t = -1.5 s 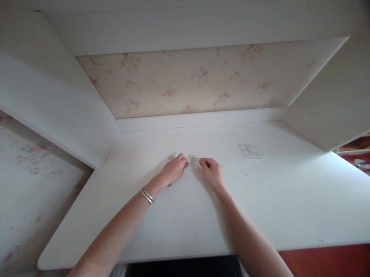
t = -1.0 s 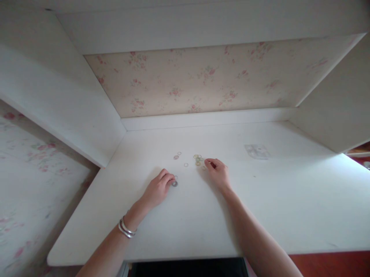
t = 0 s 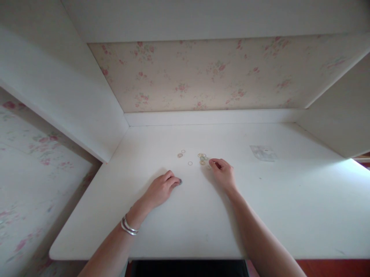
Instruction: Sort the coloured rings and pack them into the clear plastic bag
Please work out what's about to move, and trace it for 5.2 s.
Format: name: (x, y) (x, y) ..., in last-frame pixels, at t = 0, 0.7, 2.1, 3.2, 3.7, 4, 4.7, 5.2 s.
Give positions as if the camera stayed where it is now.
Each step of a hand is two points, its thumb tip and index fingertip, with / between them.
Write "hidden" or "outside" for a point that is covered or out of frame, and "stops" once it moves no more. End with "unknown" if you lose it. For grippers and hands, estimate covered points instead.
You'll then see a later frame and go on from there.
pink ring: (190, 163) (189, 164) (185, 182) (185, 182) hidden hidden hidden hidden
pink ring: (180, 155) (180, 155) (180, 155) (179, 156) (185, 181) (186, 182) hidden hidden
pink ring: (183, 152) (183, 152) (183, 152) (183, 152) (183, 152) (183, 152) (183, 152) (186, 164)
left hand: (177, 184)/(180, 184) (173, 173)/(174, 171) (177, 164)/(179, 163) (179, 160)/(179, 161) (184, 181)/(186, 182) (178, 172)/(180, 173) (170, 166)/(171, 167) (169, 167)/(171, 167)
right hand: (211, 160)/(209, 162) (191, 168)/(189, 167) (195, 171)/(192, 173) (195, 172)/(192, 174) (195, 171)/(192, 174) (194, 171)/(192, 173) (185, 158)/(183, 154) (188, 164)/(187, 166)

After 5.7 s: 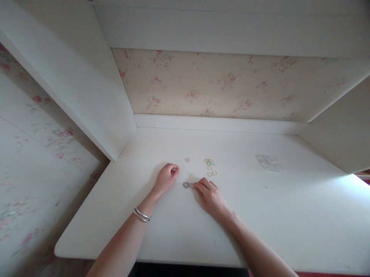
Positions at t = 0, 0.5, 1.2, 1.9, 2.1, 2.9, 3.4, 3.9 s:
pink ring: (187, 160) (187, 160) (188, 162) (196, 185) (195, 184) hidden hidden hidden
pink ring: (187, 160) (187, 160) (187, 160) (187, 160) (187, 160) (190, 169) (192, 185) (193, 185)
left hand: (178, 169)/(179, 170) (183, 166)/(184, 166) (189, 162)/(189, 163) (195, 186)/(196, 187) (190, 177)/(191, 178) (180, 168)/(181, 169) stops
right hand: (199, 189)/(193, 188) (205, 181)/(200, 181) (209, 177)/(205, 177) (210, 175)/(206, 174) (210, 176)/(206, 175) (192, 170)/(189, 172) (198, 185)/(193, 185) (211, 177)/(207, 176)

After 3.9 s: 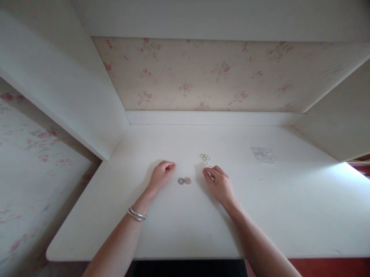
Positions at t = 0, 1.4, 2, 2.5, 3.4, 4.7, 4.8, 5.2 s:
yellow ring: (205, 170) (194, 181) (195, 181) (195, 181) hidden hidden hidden hidden
yellow ring: (210, 167) (210, 167) (210, 168) (198, 179) (196, 181) hidden hidden hidden
yellow ring: (205, 163) (205, 163) (205, 163) (205, 163) (205, 163) (196, 181) stops
left hand: (175, 165)/(176, 166) (176, 166)/(177, 167) (176, 167)/(177, 168) (176, 167)/(177, 168) (195, 165)/(196, 167) (195, 181)/(197, 186) (195, 180)/(197, 185) (181, 171)/(181, 171)
right hand: (205, 172)/(201, 171) (197, 181)/(196, 184) (212, 171)/(209, 171) (202, 177)/(199, 179) (217, 164)/(213, 164) (215, 164)/(211, 165) (214, 165)/(210, 166) (206, 161)/(203, 159)

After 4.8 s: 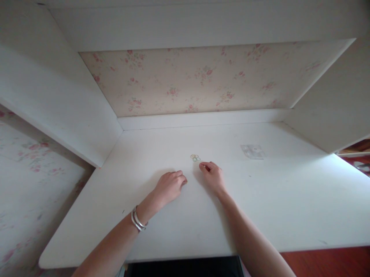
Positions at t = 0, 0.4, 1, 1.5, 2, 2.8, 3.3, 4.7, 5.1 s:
yellow ring: (193, 156) (193, 156) (192, 158) (184, 180) (182, 181) hidden hidden hidden hidden
yellow ring: hidden hidden hidden (189, 159) (189, 159) (191, 161) (186, 178) hidden hidden
pink ring: hidden hidden hidden (196, 157) (196, 157) (196, 157) (196, 157) (180, 177) (175, 182)
left hand: (183, 181)/(186, 186) (169, 173)/(170, 173) (168, 173)/(169, 174) (167, 173)/(169, 174) (168, 172)/(170, 173) (191, 162)/(191, 164) (186, 175)/(188, 178) (165, 176)/(168, 178) (165, 177)/(167, 178)
right hand: (202, 165)/(199, 166) (195, 162)/(193, 160) (193, 159)/(191, 160) (187, 179)/(185, 179) (190, 176)/(187, 177) (205, 162)/(203, 164) (204, 163)/(201, 164) (181, 176)/(180, 178) (177, 183)/(177, 185)

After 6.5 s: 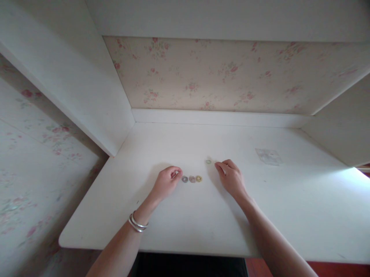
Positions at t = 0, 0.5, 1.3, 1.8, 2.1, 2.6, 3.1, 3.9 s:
green ring: (216, 164) (205, 179) (208, 179) (208, 179) (208, 179) (208, 179) hidden hidden
green ring: (208, 162) (208, 162) (211, 162) (209, 162) (207, 174) (206, 178) hidden hidden
green ring: (208, 162) (208, 162) (208, 162) (208, 162) (208, 162) (208, 162) (210, 169) (206, 181)
left hand: (182, 172)/(183, 174) (181, 172)/(182, 173) (212, 164)/(213, 163) (210, 164)/(211, 166) (209, 173)/(210, 175) (187, 163)/(188, 164) (180, 165)/(181, 166) (180, 166)/(181, 166)
right hand: (217, 166)/(214, 166) (210, 181)/(206, 181) (226, 170)/(221, 170) (225, 170)/(220, 171) (224, 171)/(219, 170) (214, 170)/(210, 163) (213, 169)/(210, 170) (223, 168)/(220, 168)

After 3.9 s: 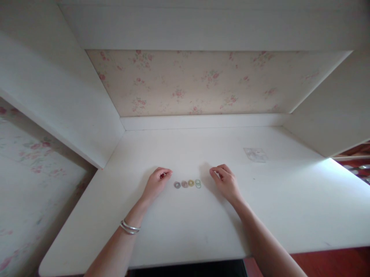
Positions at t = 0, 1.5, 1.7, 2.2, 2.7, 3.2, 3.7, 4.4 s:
clear plastic compartment box: (255, 155) (190, 166) (189, 165) (185, 165) (182, 162) (183, 165) stops
clear plastic lid: (255, 153) (189, 164) (189, 164) (186, 163) (201, 155) (218, 159) (221, 160) (215, 162)
left hand: (171, 172)/(172, 172) (191, 172)/(185, 152) (190, 172)/(185, 153) (191, 172)/(187, 153) (189, 170)/(182, 152) (185, 172)/(180, 157) (183, 175)/(179, 156) (177, 167)/(176, 167)
right hand: (213, 170)/(210, 171) (190, 166)/(192, 159) (191, 167)/(191, 161) (192, 165)/(190, 161) (207, 156)/(200, 159) (228, 156)/(223, 160) (230, 161)/(230, 165) (224, 155)/(224, 165)

